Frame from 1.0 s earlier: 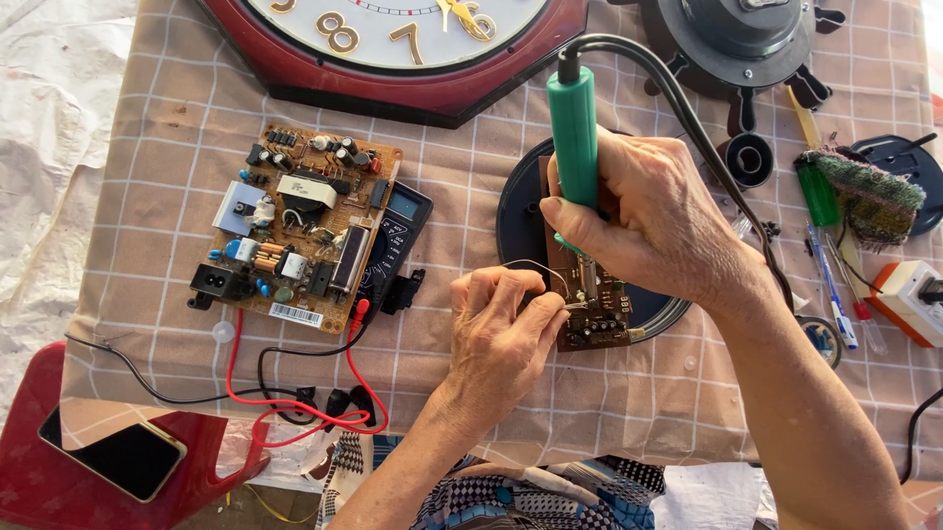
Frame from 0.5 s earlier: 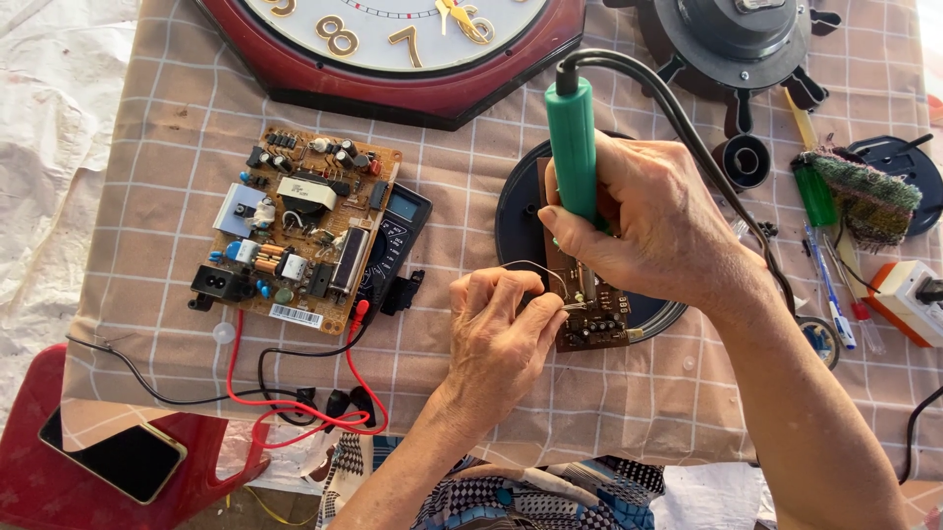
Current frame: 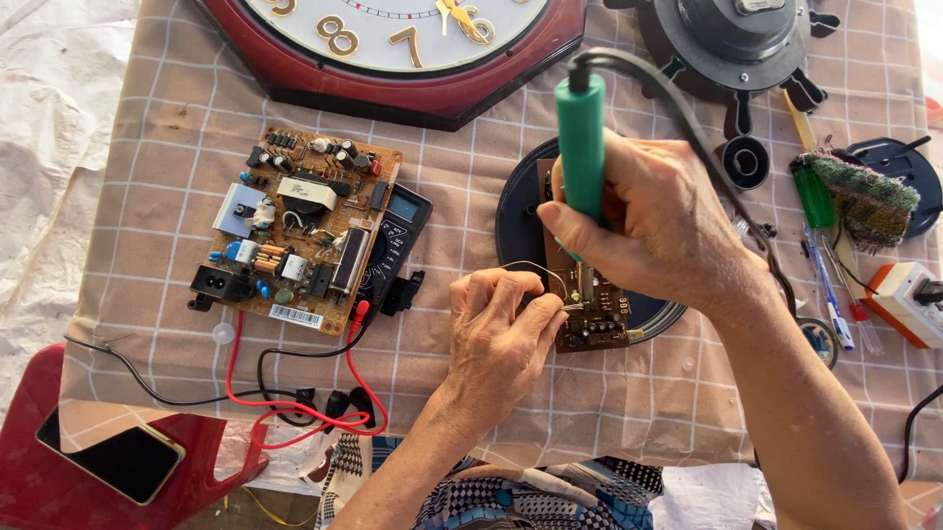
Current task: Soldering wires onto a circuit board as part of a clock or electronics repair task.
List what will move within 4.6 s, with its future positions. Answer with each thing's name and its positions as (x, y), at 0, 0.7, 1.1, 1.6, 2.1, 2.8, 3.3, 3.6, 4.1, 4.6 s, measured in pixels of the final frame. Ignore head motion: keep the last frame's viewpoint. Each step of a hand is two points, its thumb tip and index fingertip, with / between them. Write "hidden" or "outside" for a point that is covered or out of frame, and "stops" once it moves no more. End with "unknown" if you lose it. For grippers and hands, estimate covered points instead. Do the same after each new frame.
green soldering iron: (582, 169) (599, 154) (617, 167) outside (757, 254) (753, 261) stops
left hand: (567, 304)/(558, 307) (566, 306)/(557, 308) (569, 311)/(560, 310) (571, 323)/(568, 317) (575, 328)/(568, 325) (569, 313)/(558, 308) (571, 310)/(561, 306) (579, 309)/(569, 307) (592, 309)/(581, 295) (509, 386)/(514, 373)
right hand: (538, 213)/(564, 205) (557, 192)/(576, 190) (576, 207)/(597, 204) outside (764, 277)/(757, 255) (746, 322)/(762, 297) (743, 328)/(700, 311) (770, 316)/(709, 302) (750, 321)/(746, 312) (726, 356)/(725, 359)

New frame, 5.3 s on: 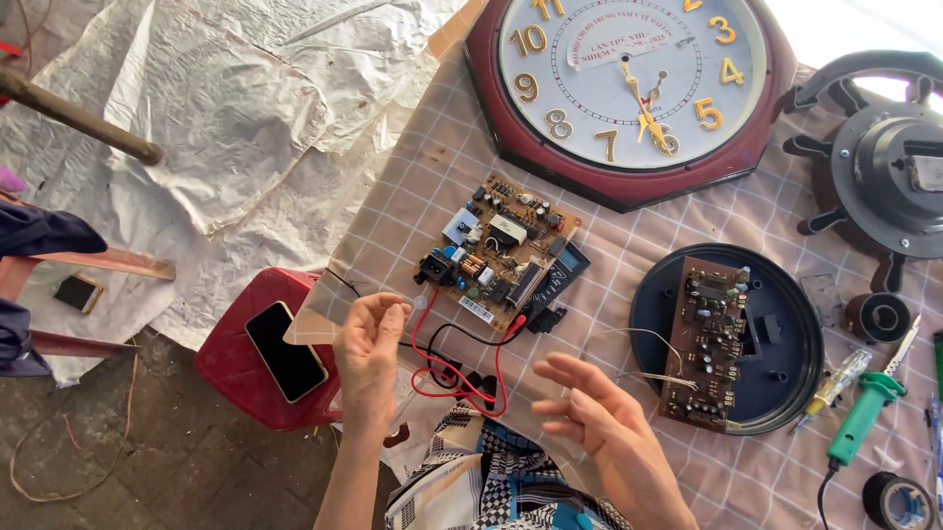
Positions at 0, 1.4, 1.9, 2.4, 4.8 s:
black lead wire: (401, 339) (408, 357) (395, 337) (493, 401) hidden
left hand: (401, 313)/(400, 304) (416, 340)/(406, 346) (348, 308)/(335, 287) (557, 398)/(575, 376) (491, 217)/(463, 203)
right hand: (574, 394)/(548, 361) (545, 365)/(534, 352) (574, 372)/(562, 366) (681, 378)/(591, 344) unknown

